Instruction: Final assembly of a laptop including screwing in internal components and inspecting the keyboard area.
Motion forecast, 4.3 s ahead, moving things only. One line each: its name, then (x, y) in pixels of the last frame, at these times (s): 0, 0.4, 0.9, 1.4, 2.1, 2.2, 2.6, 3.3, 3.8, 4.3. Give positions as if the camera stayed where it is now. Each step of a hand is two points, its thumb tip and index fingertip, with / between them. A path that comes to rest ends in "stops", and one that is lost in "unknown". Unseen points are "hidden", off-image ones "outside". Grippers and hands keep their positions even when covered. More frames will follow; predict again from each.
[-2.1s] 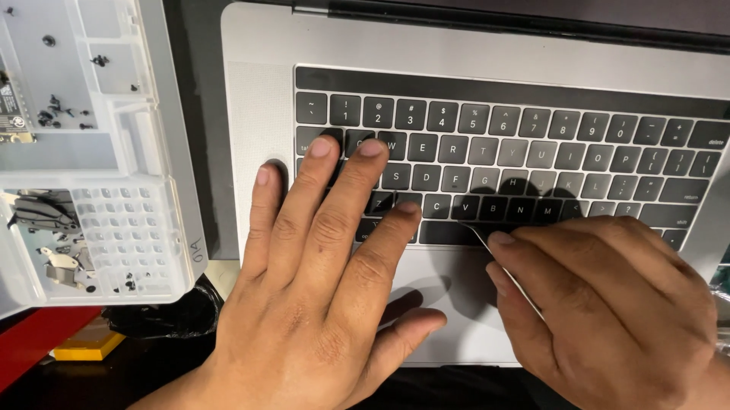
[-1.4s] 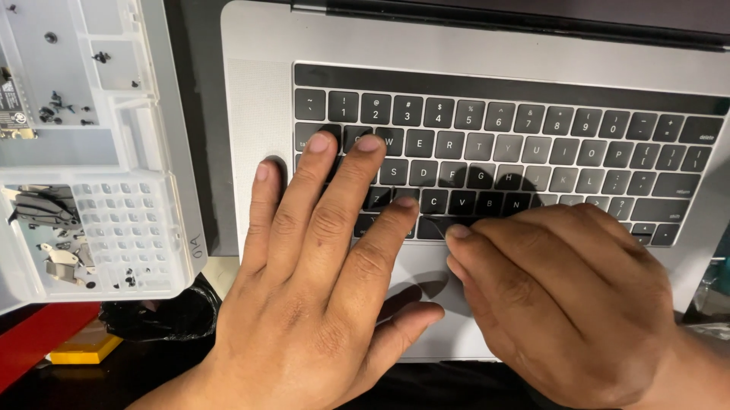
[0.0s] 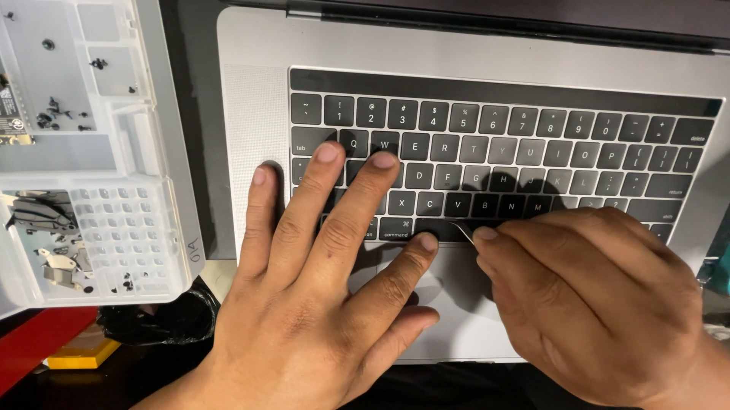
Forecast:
curved metal tweezers: (470, 239) (482, 240) (498, 241) (516, 243) (548, 246) (548, 247) (586, 253) (710, 292) outside outside
left hand: (441, 319)/(430, 245) (440, 319)/(432, 244) (444, 318)/(436, 245) (444, 315)/(439, 241) (444, 316)/(438, 245) (442, 316)/(437, 245) (446, 316)/(438, 236) (459, 315)/(448, 228) (490, 346)/(480, 236) (544, 393)/(580, 299)
right hand: (483, 248)/(485, 245) (494, 248)/(498, 247) (511, 249)/(514, 244) (537, 254)/(531, 242) (569, 257)/(563, 248) (573, 258)/(566, 247) (606, 269)/(603, 248) (714, 305)/(669, 276) (717, 324)/(721, 293) outside

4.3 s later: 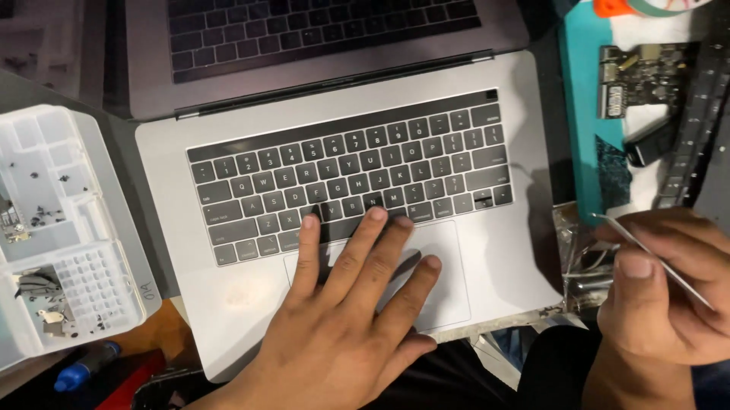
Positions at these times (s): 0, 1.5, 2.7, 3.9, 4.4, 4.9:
gray MacBook laptop: (354, 194) (354, 194) (354, 194) (354, 194) (354, 194) (337, 215)
curved metal tweezers: (659, 262) hidden hidden hidden hidden (539, 213)
left hand: (437, 347)/(429, 260) (356, 276)/(293, 202) (263, 268)/(191, 203) (448, 256)/(425, 164) (384, 313)/(363, 229) (251, 368)/(281, 400)
right hand: (633, 250)/(631, 234) (444, 218)/(403, 193) (563, 197)/(573, 172) (553, 154)/(519, 125) (588, 115)/(572, 72) unknown

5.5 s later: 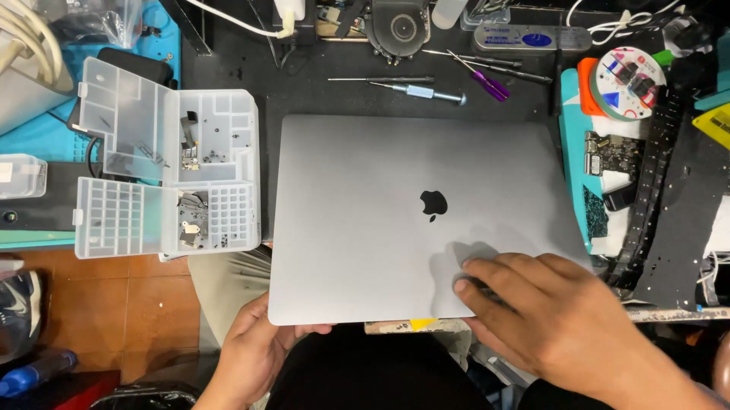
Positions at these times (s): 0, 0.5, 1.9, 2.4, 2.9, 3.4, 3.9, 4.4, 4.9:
gray MacBook laptop: (428, 216) (423, 220) (672, 206) (508, 215) (412, 223) (394, 208) (406, 205) (410, 196) (410, 196)
light blue precision screwdriver: (420, 92) (420, 92) (420, 92) (420, 92) (420, 92) (420, 92) (420, 92) (420, 93) (530, 232)
left hand: (291, 300)/(319, 303) (269, 292)/(316, 292) (410, 311)/(430, 283) (341, 355)/(353, 314) (288, 316)/(295, 286) (274, 294)/(284, 269) (281, 292)/(293, 269) (241, 302)/(265, 347) (453, 274)/(451, 219)
right hand: (468, 319)/(465, 291) (438, 327)/(450, 290) outside (572, 320)/(601, 262) (471, 287)/(494, 308) (465, 293)/(479, 304) (537, 220)/(529, 207) (447, 97)/(451, 94) (574, 244)/(564, 236)

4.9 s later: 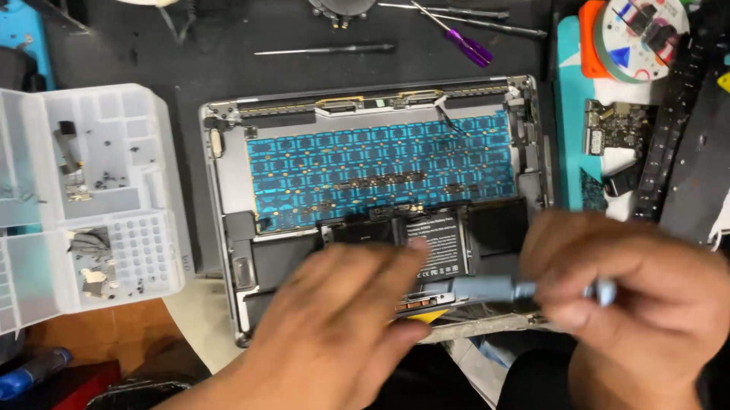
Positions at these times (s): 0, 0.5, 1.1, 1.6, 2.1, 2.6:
light blue precision screwdriver: (513, 289) (662, 190) (563, 177) (544, 197) (553, 171) (552, 174)
left hand: (417, 328)/(413, 256) (490, 302)/(456, 291) (443, 227)/(428, 194) (447, 217)/(440, 183) (533, 197)/(511, 161) (450, 180)/(462, 183)
right hand: (572, 307)/(558, 285) (655, 208)/(681, 192) (545, 186)/(611, 152) (516, 212)/(557, 179) (573, 169)/(603, 174) (569, 172)/(579, 163)

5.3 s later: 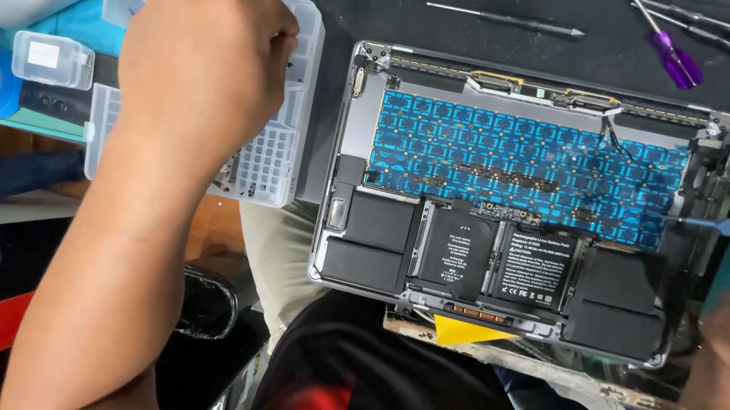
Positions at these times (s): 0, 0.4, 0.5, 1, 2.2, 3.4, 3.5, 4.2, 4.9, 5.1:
light blue precision screwdriver: hidden outside outside (669, 225) (525, 201) (451, 190) (460, 186) (456, 184) (468, 170) (467, 165)
left hand: (269, 40)/(268, 51) (280, 44)/(292, 42) (352, 99)/(363, 89) (508, 259)/(513, 207) (405, 227)/(391, 216) (397, 206)/(396, 168) (429, 212)/(449, 155) (454, 206)/(441, 188) (409, 179)/(391, 194) (415, 178)/(394, 193)

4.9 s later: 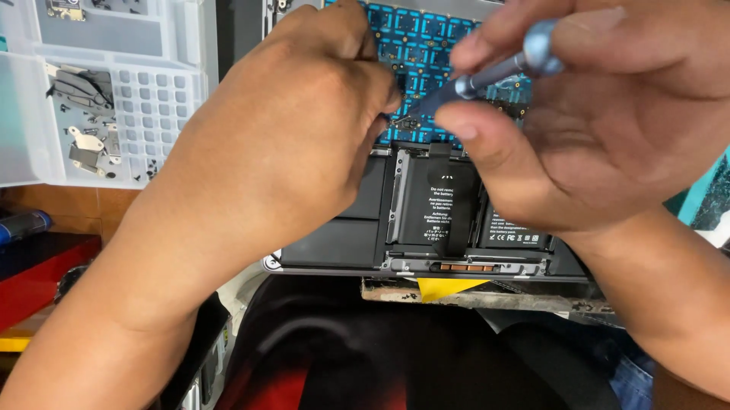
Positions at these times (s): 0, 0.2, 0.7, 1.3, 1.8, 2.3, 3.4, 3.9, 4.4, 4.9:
light blue precision screwdriver: (468, 87) (467, 79) (605, 74) outside (483, 379) (469, 378) (461, 357) (456, 355) (456, 338) (443, 335)
worn workbench drawer: (559, 304) (559, 304) (559, 304) (559, 304) (559, 304) (581, 307) (571, 344) stops
left hand: (374, 113)/(352, 136) (382, 111)/(356, 135) (358, 120)/(366, 114) outside outside outside outside/(464, 398) outside/(456, 397) outside/(454, 388) (452, 409)/(445, 382)
right hand: (454, 106)/(583, 39) (477, 86)/(584, 38) (610, 159)/(729, 143) outside (603, 335)/(608, 324) (618, 324)/(617, 300) (597, 287)/(622, 285) (565, 320)/(617, 251) (577, 305)/(644, 252) (568, 300)/(627, 229)

